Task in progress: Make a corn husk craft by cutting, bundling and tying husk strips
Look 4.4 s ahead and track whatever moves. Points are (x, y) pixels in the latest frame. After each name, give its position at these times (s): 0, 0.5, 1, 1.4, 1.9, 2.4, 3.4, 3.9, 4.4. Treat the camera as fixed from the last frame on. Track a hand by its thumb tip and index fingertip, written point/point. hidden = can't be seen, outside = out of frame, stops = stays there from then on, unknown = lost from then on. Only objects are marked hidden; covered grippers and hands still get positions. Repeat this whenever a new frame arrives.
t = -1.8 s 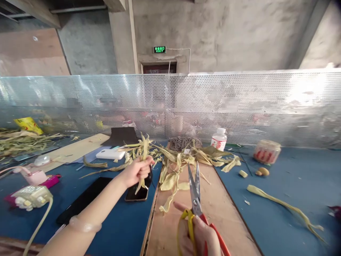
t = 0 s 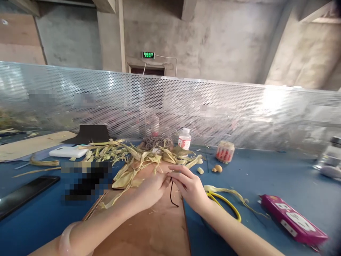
bundle of corn husk strips: (164, 181) (166, 183) (168, 184) (163, 189) (152, 202) (147, 169) (159, 170) (151, 169) (151, 171)
short dark brown string: (171, 193) (170, 194) (172, 194) (171, 197) (170, 198) (180, 199) (157, 209) (155, 203) (159, 210)
left hand: (170, 178)/(170, 184) (171, 183)/(172, 183) (170, 186)/(168, 188) (171, 193)/(169, 197) (172, 198)/(170, 201) (157, 155)/(161, 156) (167, 166)/(169, 171) (157, 157)/(160, 160) (157, 158)/(162, 165)
right hand: (175, 177)/(166, 176) (174, 177)/(167, 177) (174, 176)/(170, 177) (174, 180)/(168, 178) (173, 184)/(164, 178) (176, 172)/(174, 176) (153, 198)/(154, 205) (151, 209)/(155, 218) (157, 203)/(155, 211)

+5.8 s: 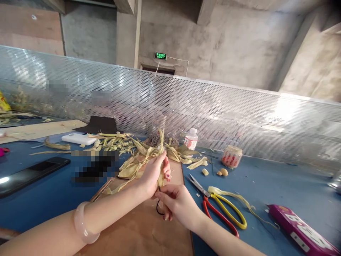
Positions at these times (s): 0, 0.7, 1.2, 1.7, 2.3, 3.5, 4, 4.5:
bundle of corn husk strips: (161, 162) (161, 160) (155, 167) (165, 177) (168, 177) (171, 182) (172, 176) (168, 168)
short dark brown string: (158, 205) (159, 204) (169, 195) (172, 188) (177, 191) (174, 184) (172, 179) (173, 172)
left hand: (167, 150)/(166, 164) (165, 144)/(169, 153) (169, 153)/(165, 165) (172, 177)/(169, 186) (170, 178)/(163, 184) (175, 187)/(166, 183) (176, 179)/(168, 185) (177, 168)/(170, 179)
right hand: (155, 192)/(156, 204) (156, 192)/(160, 205) (168, 179)/(165, 183) (180, 170)/(175, 169) (182, 172)/(176, 170) (180, 172)/(178, 177) (185, 168)/(182, 170) (185, 167)/(182, 170)

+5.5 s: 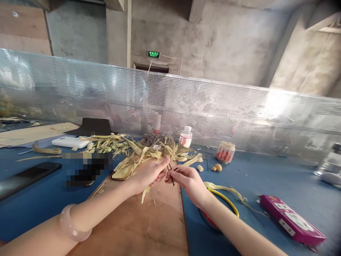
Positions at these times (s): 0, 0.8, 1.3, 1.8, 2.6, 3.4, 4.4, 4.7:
bundle of corn husk strips: (159, 171) (157, 172) (155, 170) (160, 177) (170, 189) (163, 172) (159, 172) (159, 173)
short dark brown string: (171, 173) (176, 165) (172, 168) (168, 169) (178, 184) (170, 174) stops
left hand: (168, 159)/(160, 178) (166, 159)/(158, 175) (167, 157)/(164, 166) unknown
right hand: (170, 172)/(169, 178) (181, 164)/(181, 167) (175, 169)/(175, 174) (177, 171)/(170, 171) (179, 176)/(174, 182) (183, 172)/(171, 172) (175, 169)/(170, 172) (177, 172)/(171, 171)

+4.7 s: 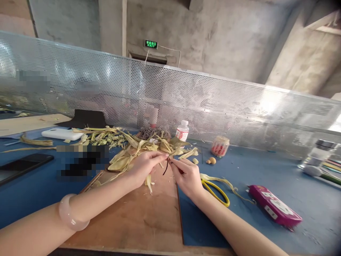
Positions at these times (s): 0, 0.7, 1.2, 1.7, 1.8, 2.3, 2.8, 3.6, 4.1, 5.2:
bundle of corn husk strips: (155, 165) (155, 165) (156, 164) (165, 161) (167, 162) (162, 162) (162, 159) (161, 160) (161, 160) (159, 167)
short dark brown string: (167, 166) (166, 165) (168, 170) (173, 168) (173, 168) (171, 166) (173, 160) (172, 158) (170, 159) (168, 169)
left hand: (167, 155)/(167, 160) (166, 154)/(165, 159) (169, 157)/(169, 160) (170, 160)/(170, 161) (171, 162)/(171, 163) (170, 161)/(168, 162) (169, 158)/(168, 161) (169, 158)/(168, 161) (169, 157)/(169, 162) (169, 161)/(164, 166)
right hand: (173, 163)/(167, 163) (172, 166)/(167, 161) (168, 165)/(167, 169) (174, 164)/(171, 174) (173, 166)/(171, 176) (173, 162)/(170, 172) (176, 160)/(172, 167) (180, 158)/(176, 158) (174, 165)/(170, 164) (172, 165)/(171, 167)

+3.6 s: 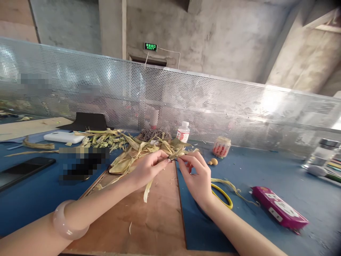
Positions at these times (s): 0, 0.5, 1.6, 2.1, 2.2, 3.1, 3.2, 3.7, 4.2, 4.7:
bundle of corn husk strips: (163, 162) (163, 162) (161, 169) (162, 171) (162, 171) (162, 172) (161, 172) (162, 170) stops
short dark brown string: (174, 160) (172, 162) (170, 171) (174, 166) (175, 165) (173, 164) (173, 164) (173, 166) (172, 170) (171, 169)
left hand: (170, 160)/(170, 163) (171, 159)/(171, 164) (171, 163)/(166, 168) stops
right hand: (182, 161)/(178, 160) (176, 168)/(172, 166) (173, 168)/(173, 169) (178, 169)/(175, 170) (179, 169)/(175, 170) (176, 168)/(175, 169) (175, 168)/(175, 168) (174, 170)/(175, 168) (177, 167)/(174, 166) (177, 167)/(174, 167)

